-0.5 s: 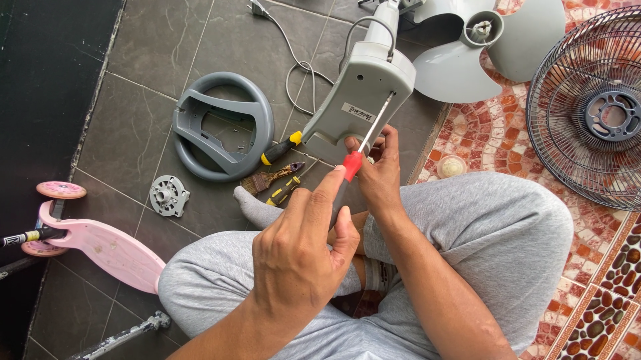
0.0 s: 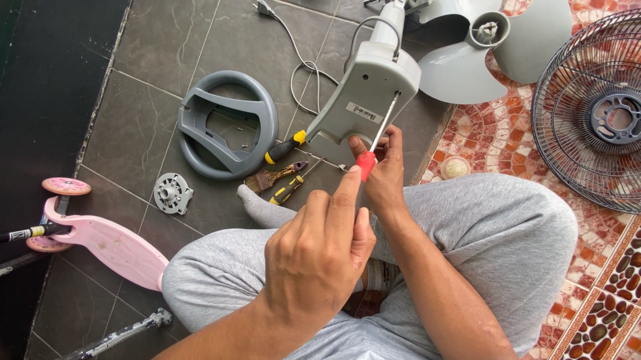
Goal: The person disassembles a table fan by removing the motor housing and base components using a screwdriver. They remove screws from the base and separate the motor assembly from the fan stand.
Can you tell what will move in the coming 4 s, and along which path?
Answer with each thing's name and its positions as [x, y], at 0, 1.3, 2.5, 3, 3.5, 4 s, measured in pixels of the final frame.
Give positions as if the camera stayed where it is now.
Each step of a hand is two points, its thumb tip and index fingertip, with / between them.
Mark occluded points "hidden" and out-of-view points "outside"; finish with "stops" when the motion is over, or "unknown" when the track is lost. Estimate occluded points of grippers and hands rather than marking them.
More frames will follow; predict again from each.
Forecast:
red and black screwdriver: [366, 163] [355, 174] [350, 187] [280, 234] [220, 163] [230, 165]
grey fan stand with motor: [369, 94] [364, 96] [365, 107] [354, 114] [354, 114] [346, 118]
small metal screw: [398, 94] [388, 98] [387, 119] [317, 159] [233, 140] hidden
left hand: [359, 215]/[347, 166] [317, 187]/[356, 185] [320, 201]/[356, 207] [252, 239]/[285, 241] [217, 170]/[215, 174] [228, 171]/[224, 171]
right hand: [351, 139]/[368, 128] [345, 141]/[365, 128] [356, 131]/[384, 109] [344, 144]/[375, 114] [344, 144]/[378, 114] [336, 152]/[371, 120]

